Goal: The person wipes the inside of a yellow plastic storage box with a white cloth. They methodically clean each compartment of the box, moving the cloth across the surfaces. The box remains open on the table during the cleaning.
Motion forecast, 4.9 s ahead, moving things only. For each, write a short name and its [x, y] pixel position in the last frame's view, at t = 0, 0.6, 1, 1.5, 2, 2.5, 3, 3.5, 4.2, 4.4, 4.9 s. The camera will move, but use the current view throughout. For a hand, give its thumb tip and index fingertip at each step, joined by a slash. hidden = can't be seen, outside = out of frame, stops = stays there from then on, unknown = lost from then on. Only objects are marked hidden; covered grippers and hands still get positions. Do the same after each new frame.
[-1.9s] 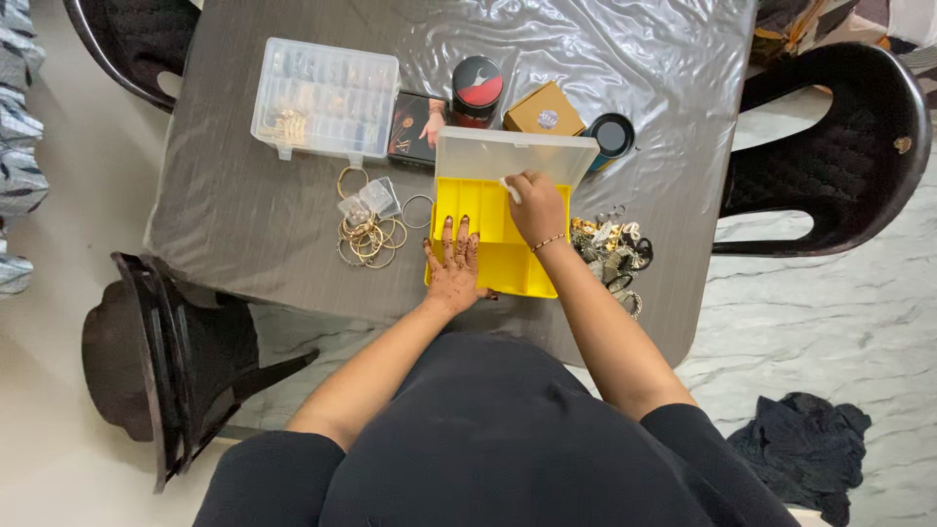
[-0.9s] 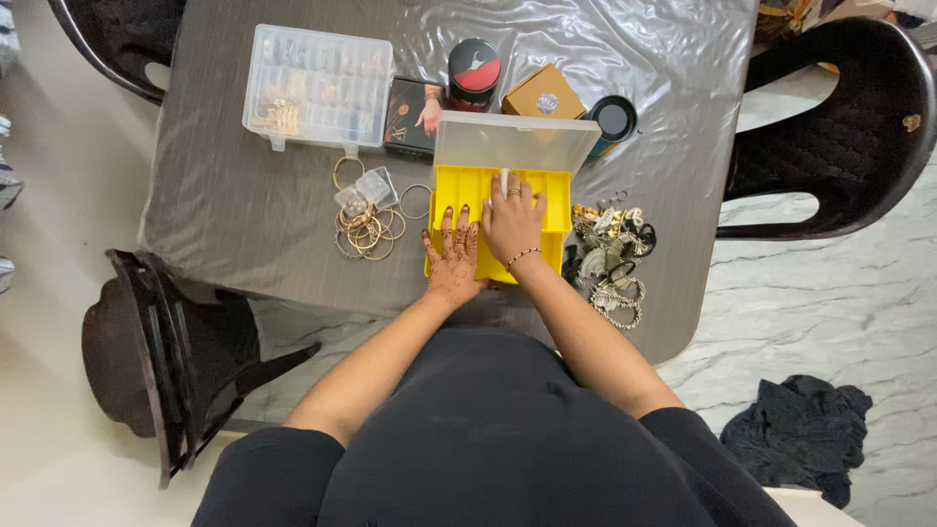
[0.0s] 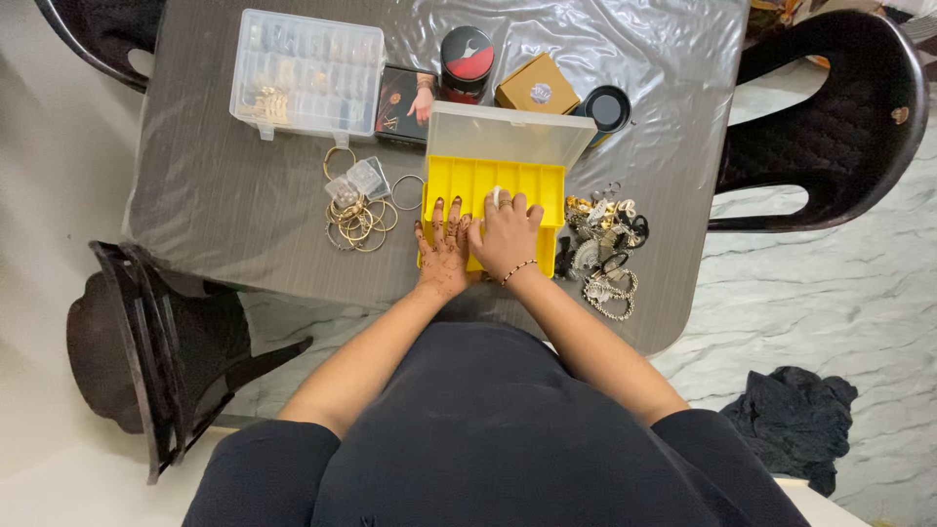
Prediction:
yellow plastic storage box with clear lid: [495, 201] [496, 197] [497, 204] [499, 202] [499, 198] [496, 199] [497, 198] [495, 194] [500, 186] [498, 177] [499, 177]
white cloth: [498, 196] [492, 219] [481, 188] [474, 226] [488, 178] [487, 221] [501, 191] [500, 216] [512, 163] [512, 161] [506, 166]
left hand: [487, 271]/[465, 212] [486, 270]/[464, 211] [484, 277]/[465, 218] [476, 273]/[462, 215] [481, 273]/[467, 216] [482, 276]/[465, 216] [476, 272]/[466, 215] [467, 245]/[469, 209] [473, 277]/[494, 192] [468, 225]/[491, 186] [476, 225]/[493, 193]
right hand: [479, 224]/[494, 196] [486, 230]/[495, 221] [488, 197]/[486, 174] [482, 231]/[470, 197] [501, 182]/[487, 156] [496, 226]/[485, 201] [510, 194]/[506, 176] [518, 221]/[505, 208] [525, 177]/[518, 155] [527, 176]/[518, 153] [516, 179]/[509, 159]

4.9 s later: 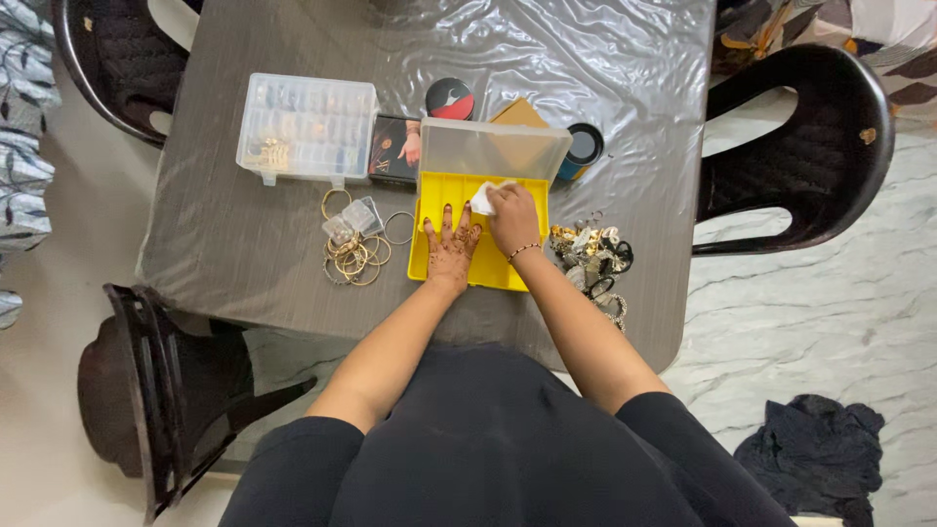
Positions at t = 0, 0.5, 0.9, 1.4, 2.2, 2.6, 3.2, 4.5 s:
white cloth: [485, 199] [509, 190] [575, 206] [571, 219] [512, 197] [485, 203] [480, 202] [472, 223]
left hand: [463, 257]/[477, 226] [477, 273]/[501, 235] [514, 272]/[500, 237] [511, 247]/[511, 242] [507, 258]/[504, 244] [508, 259]/[506, 246] [502, 244]/[507, 236] [503, 239]/[508, 226]
right hand: [494, 211]/[487, 193] [513, 202]/[514, 187] [575, 205]/[568, 200] [570, 216]/[562, 213] [528, 213]/[511, 188] [498, 219]/[479, 192] [493, 222]/[478, 191] [478, 239]/[483, 216]

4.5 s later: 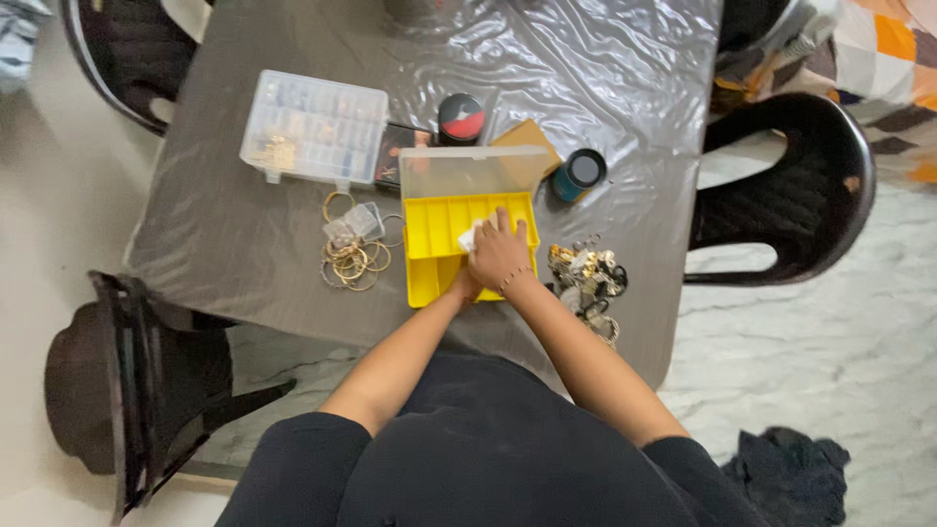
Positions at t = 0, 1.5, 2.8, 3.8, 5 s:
white cloth: [471, 237] [477, 239] [448, 199] [410, 219] [428, 252]
right hand: [476, 254]/[482, 232] [459, 255]/[484, 237] [453, 212]/[446, 195] [425, 241]/[411, 230] [433, 268]/[419, 261]

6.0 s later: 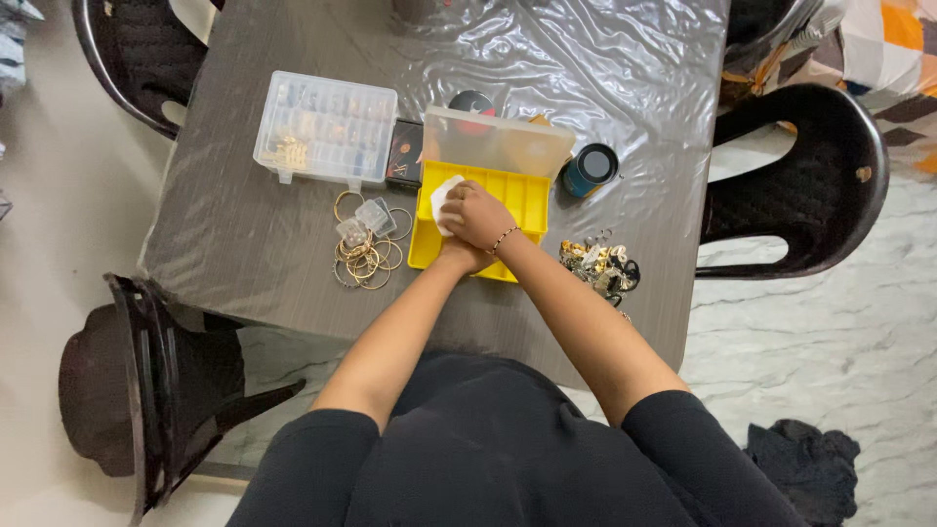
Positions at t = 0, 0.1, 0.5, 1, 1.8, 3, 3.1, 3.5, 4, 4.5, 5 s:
yellow plastic storage box with clear lid: [485, 201] [484, 202] [496, 195] [499, 187] [483, 191] [481, 201] stops
white cloth: [445, 201] [446, 205] [458, 200] [456, 205] [451, 203] [442, 219] [446, 217] [469, 220] [477, 218] [493, 223] [489, 225]
left hand: [500, 251]/[493, 225] [495, 263]/[483, 248] [433, 217]/[438, 193] [429, 197]/[429, 193] [421, 216]/[422, 218] [425, 218]/[428, 222] [424, 219]/[428, 221] [431, 223]/[439, 219] [460, 223]/[463, 219] [463, 224]/[466, 227] [458, 223]/[460, 226]
right hand: [445, 225]/[443, 216] [447, 229]/[444, 204] [455, 220]/[456, 213] [454, 222]/[451, 212] [449, 221]/[449, 216] [447, 226]/[449, 223] [449, 226]/[450, 221] [471, 233]/[473, 226] [473, 231]/[475, 221] [493, 237]/[494, 231] [491, 238]/[487, 235]

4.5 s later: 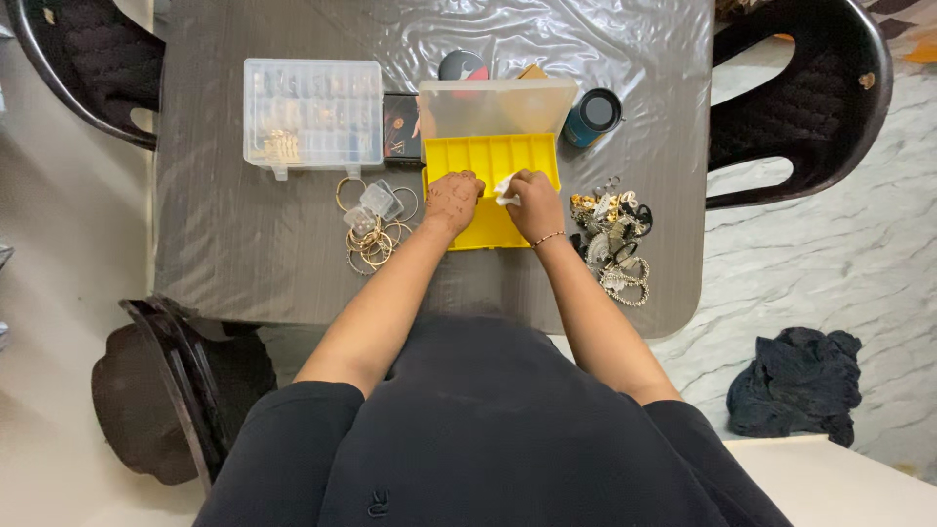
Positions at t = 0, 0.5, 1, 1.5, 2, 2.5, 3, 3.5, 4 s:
white cloth: [505, 190] [501, 192] [489, 194] [483, 193] [532, 164] [520, 146] [499, 151] [495, 151] [490, 167]
left hand: [474, 194]/[476, 196] [468, 193]/[470, 196] [464, 191]/[468, 193] [462, 192]/[465, 195] [459, 213]/[462, 201] [460, 241]/[473, 197] [460, 238]/[470, 197] stops
right hand: [507, 204]/[508, 198] [505, 206]/[501, 203] [494, 201]/[492, 198] [487, 205]/[485, 199] [532, 166]/[538, 162] [522, 162]/[518, 146] [497, 166]/[490, 156] [493, 171]/[491, 150] [493, 179]/[491, 170]

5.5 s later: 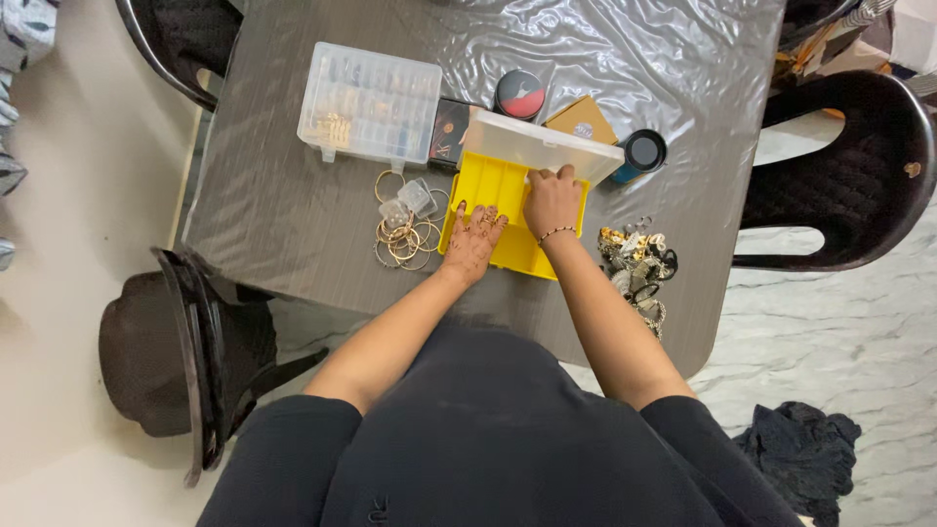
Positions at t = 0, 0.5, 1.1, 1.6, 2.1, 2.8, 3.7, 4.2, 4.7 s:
yellow plastic storage box with clear lid: [521, 196] [521, 195] [520, 191] [519, 206] [514, 214] [521, 197] stops
white cloth: [530, 179] [527, 195] [524, 210] [534, 178] [535, 188] [533, 199] [561, 173] [557, 178] [546, 181]
right hand: [536, 190]/[532, 180] [533, 205]/[528, 197] [523, 214]/[521, 208] [538, 189]/[531, 178] [533, 202]/[527, 181] [538, 212]/[539, 189] [556, 195]/[543, 177] [534, 208]/[538, 178] [539, 199]/[533, 185]

